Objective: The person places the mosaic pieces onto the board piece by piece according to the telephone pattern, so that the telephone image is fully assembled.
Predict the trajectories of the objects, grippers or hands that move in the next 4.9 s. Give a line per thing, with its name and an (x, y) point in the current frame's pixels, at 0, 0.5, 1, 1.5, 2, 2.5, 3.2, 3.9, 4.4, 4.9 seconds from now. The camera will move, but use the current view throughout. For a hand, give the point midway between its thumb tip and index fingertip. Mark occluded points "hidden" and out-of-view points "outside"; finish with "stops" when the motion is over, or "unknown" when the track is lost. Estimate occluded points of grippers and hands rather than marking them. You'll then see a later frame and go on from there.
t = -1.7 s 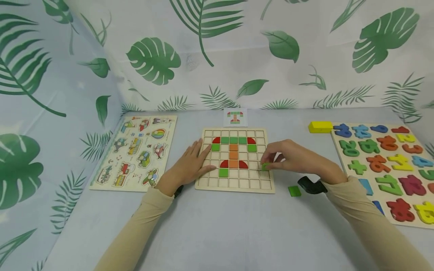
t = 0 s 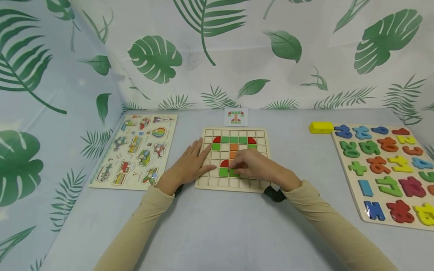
right hand: (238, 173) (239, 172) (238, 172) (238, 173) (239, 173) (240, 174) (283, 174) (297, 194) stops

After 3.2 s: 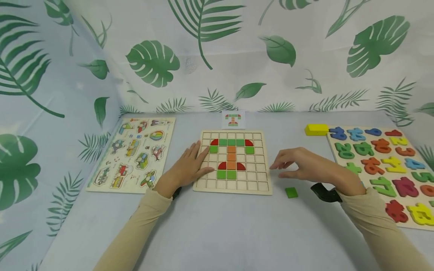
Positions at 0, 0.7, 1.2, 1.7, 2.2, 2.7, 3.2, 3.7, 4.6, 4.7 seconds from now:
green square mosaic tile: (292, 193) (290, 192) (290, 192) (291, 192) (279, 181) (252, 160) (244, 167) (242, 173) stops
right hand: (280, 175) (293, 195) (295, 194) (296, 194) (286, 182) (261, 160) (250, 166) (247, 172) stops

